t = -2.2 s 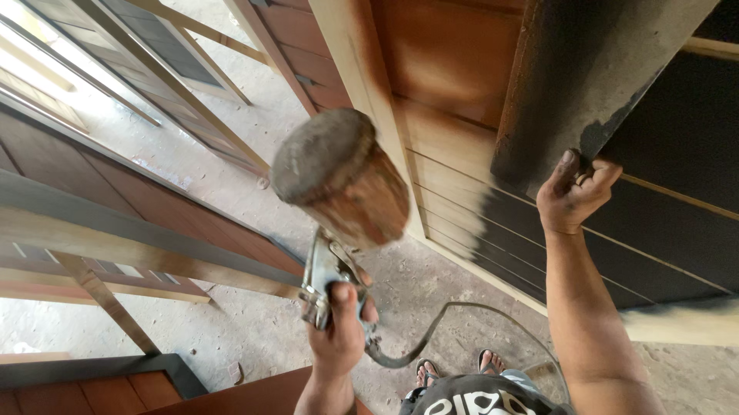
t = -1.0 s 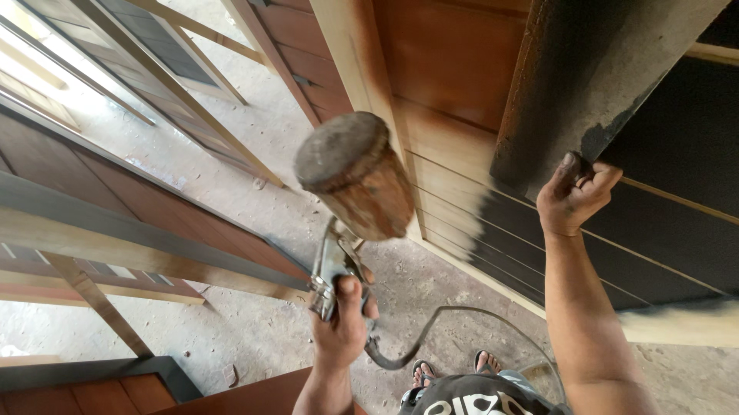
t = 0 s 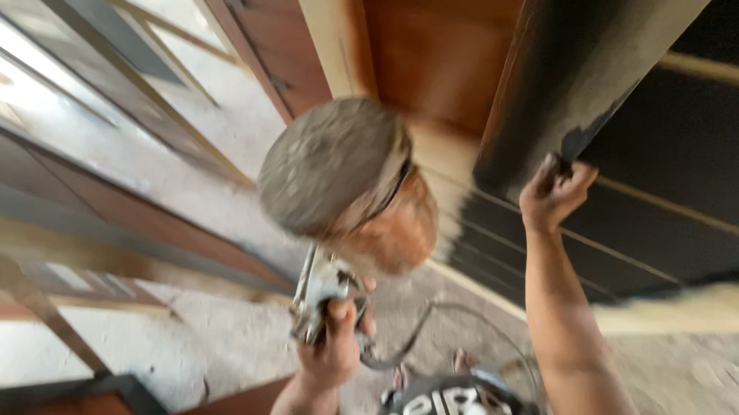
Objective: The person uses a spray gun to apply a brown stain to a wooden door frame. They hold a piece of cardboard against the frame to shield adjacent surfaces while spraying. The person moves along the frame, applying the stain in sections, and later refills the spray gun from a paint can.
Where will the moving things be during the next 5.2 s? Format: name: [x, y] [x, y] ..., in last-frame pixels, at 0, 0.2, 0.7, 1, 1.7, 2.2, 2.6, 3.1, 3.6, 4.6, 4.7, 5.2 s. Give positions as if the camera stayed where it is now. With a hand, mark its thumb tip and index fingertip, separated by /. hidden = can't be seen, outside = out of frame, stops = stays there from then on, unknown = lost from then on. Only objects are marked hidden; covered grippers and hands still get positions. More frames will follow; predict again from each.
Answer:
metal spray gun with paint cup: [344, 240] [364, 239] [321, 263] [325, 254] [361, 249] [368, 253] [368, 256] [389, 257] [393, 259] [402, 258] [400, 254] [375, 243]
paint-stained cardboard sheet: [572, 75] [567, 85] [621, 117] [596, 134] [523, 174] [503, 174] [504, 174] [505, 179] [499, 182] [503, 179] stops
left hand: [345, 304]/[353, 294] [349, 293]/[359, 280] [319, 302]/[328, 297] [334, 292]/[327, 278] [359, 277]/[362, 269] [366, 279]/[369, 273] [367, 282]/[374, 279] [385, 280]/[393, 269] [391, 274]/[401, 266] [399, 273]/[408, 264] [399, 268]/[406, 260] [379, 256]/[381, 247]
right hand: [553, 154]/[563, 166] [553, 153]/[563, 168] [570, 191]/[583, 194] [555, 216]/[572, 222] [507, 216]/[516, 221] [501, 211]/[506, 216] stops

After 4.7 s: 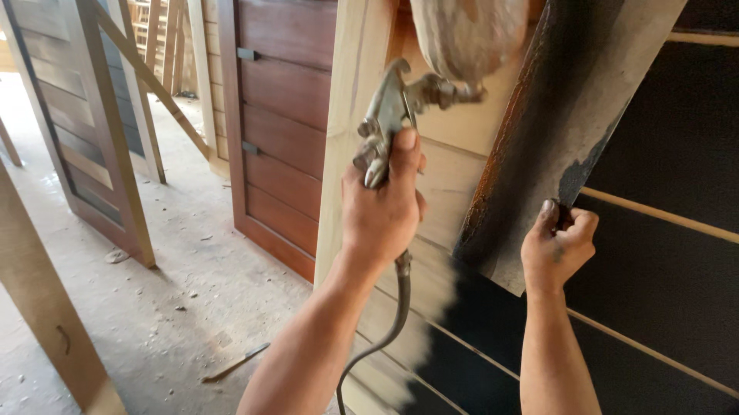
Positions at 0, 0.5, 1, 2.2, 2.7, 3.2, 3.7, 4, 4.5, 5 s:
metal spray gun with paint cup: [425, 90] [365, 80] [422, 120] [414, 155] [395, 165] [399, 182] [395, 188] [413, 186] [426, 95] [409, 111]
paint-stained cardboard sheet: [560, 133] [563, 129] [563, 131] [549, 149] [546, 154] [541, 159] [542, 161] [546, 165] [544, 156] [544, 159]
left hand: [411, 133]/[418, 158] [365, 117]/[365, 133] [399, 172]/[409, 189] [389, 207]/[387, 220] [382, 216]/[374, 230] [385, 238]/[381, 255] [380, 245]/[373, 261] [396, 240]/[382, 253] [427, 130]/[396, 137] [412, 145]/[392, 147]

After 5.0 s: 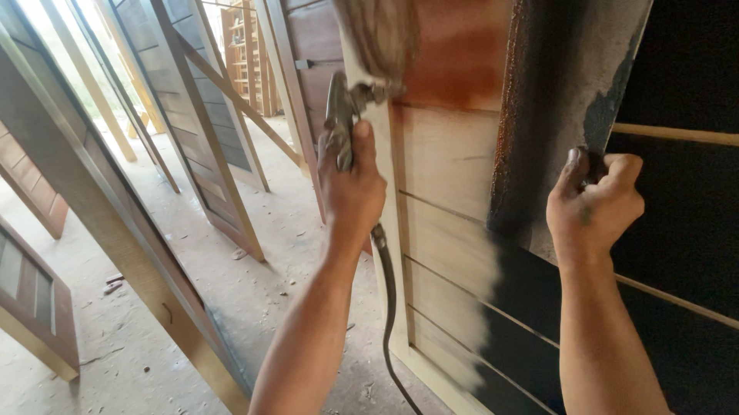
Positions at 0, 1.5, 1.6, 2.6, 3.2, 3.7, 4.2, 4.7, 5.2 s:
metal spray gun with paint cup: [360, 90] [342, 200] [345, 208] [350, 192] [337, 137] [349, 162] [329, 144] [308, 140] [309, 178]
paint-stained cardboard sheet: [563, 104] [568, 101] [567, 103] [578, 93] [578, 97] [583, 101] [584, 81] stops
left hand: [365, 123]/[360, 128] [321, 244]/[339, 256] [320, 256]/[341, 269] [329, 236]/[344, 238] [320, 194]/[345, 215] [328, 217]/[346, 231] [314, 197]/[342, 214] [300, 196]/[320, 193] [300, 227]/[308, 228]

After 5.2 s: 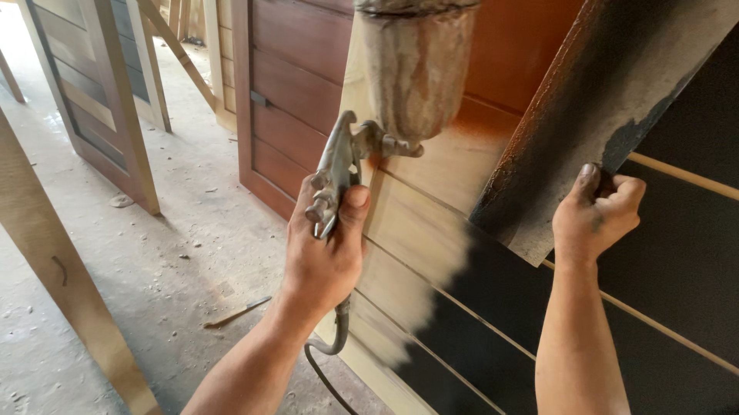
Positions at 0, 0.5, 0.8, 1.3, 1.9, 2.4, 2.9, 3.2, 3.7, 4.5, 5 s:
metal spray gun with paint cup: [381, 133] [422, 143] [491, 56] [384, 34] [318, 221] [289, 261] [301, 274] [308, 279] [310, 278] [325, 273] [338, 262]
paint-stained cardboard sheet: [600, 110] [583, 123] [604, 111] [597, 112] [579, 140] [562, 186] [552, 196] [545, 204] stops
left hand: [365, 192]/[354, 194] [396, 195]/[386, 216] [458, 54]/[434, 117] [370, 39]/[356, 78] [293, 270]/[306, 277] [267, 314]/[273, 300] [274, 321]/[284, 318] [284, 326]/[298, 316] [284, 325]/[295, 317] [299, 318]/[311, 303] [309, 313]/[324, 311]
right hand: [593, 169]/[597, 179] [591, 169]/[597, 183] [588, 164]/[598, 179] [588, 170]/[593, 187] [591, 178]/[595, 187] [536, 251]/[546, 265] [522, 259]/[533, 273] [515, 266]/[525, 281] [509, 270]/[518, 283] stops

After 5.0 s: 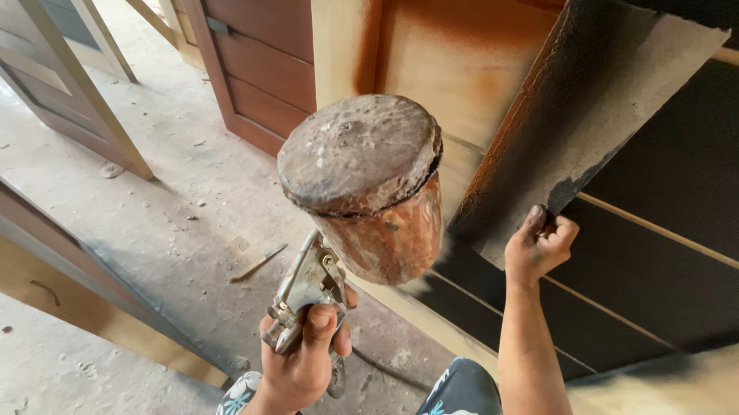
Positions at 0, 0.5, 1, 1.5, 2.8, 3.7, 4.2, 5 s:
metal spray gun with paint cup: [346, 244] [361, 232] [296, 201] [360, 251] [323, 222] [333, 224] [343, 240] [364, 264]
paint-stained cardboard sheet: [575, 127] [577, 125] [571, 123] [573, 131] [559, 129] [558, 131] [557, 133] [552, 143]
left hand: [324, 309]/[340, 299] [340, 305]/[357, 296] [297, 275]/[313, 262] [343, 322]/[352, 298] [314, 293]/[322, 285] [321, 295]/[332, 285] [333, 310]/[343, 301] [351, 329]/[362, 319]

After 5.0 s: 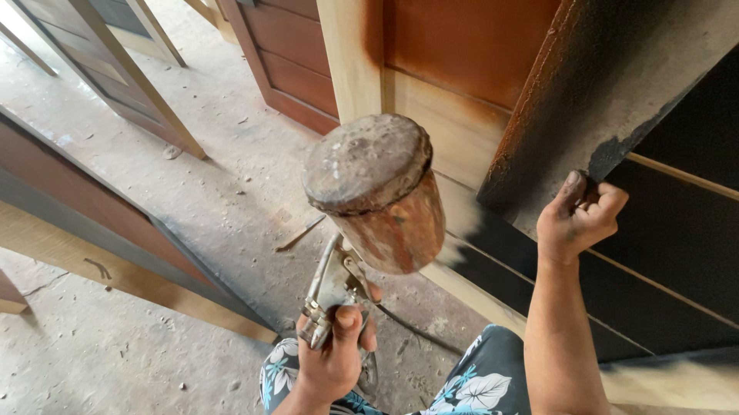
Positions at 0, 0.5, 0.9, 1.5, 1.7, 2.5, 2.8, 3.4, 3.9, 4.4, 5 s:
metal spray gun with paint cup: [364, 244] [335, 208] [322, 163] [423, 131] [452, 155] [409, 178] [398, 187] [334, 210] [353, 235] [334, 229] [330, 235]
paint-stained cardboard sheet: [600, 92] [592, 96] [595, 93] [594, 94] [591, 101] [595, 99] [587, 99] [582, 107] [588, 101] [585, 111] [580, 120]
left hand: [347, 311]/[364, 300] [330, 269]/[340, 260] [319, 217]/[329, 218] [390, 177]/[382, 192] [410, 216]/[405, 220] [372, 270]/[385, 249] [370, 257]/[378, 246] [324, 272]/[333, 262] [334, 295]/[341, 312] [326, 291]/[335, 287] [323, 289]/[330, 289]

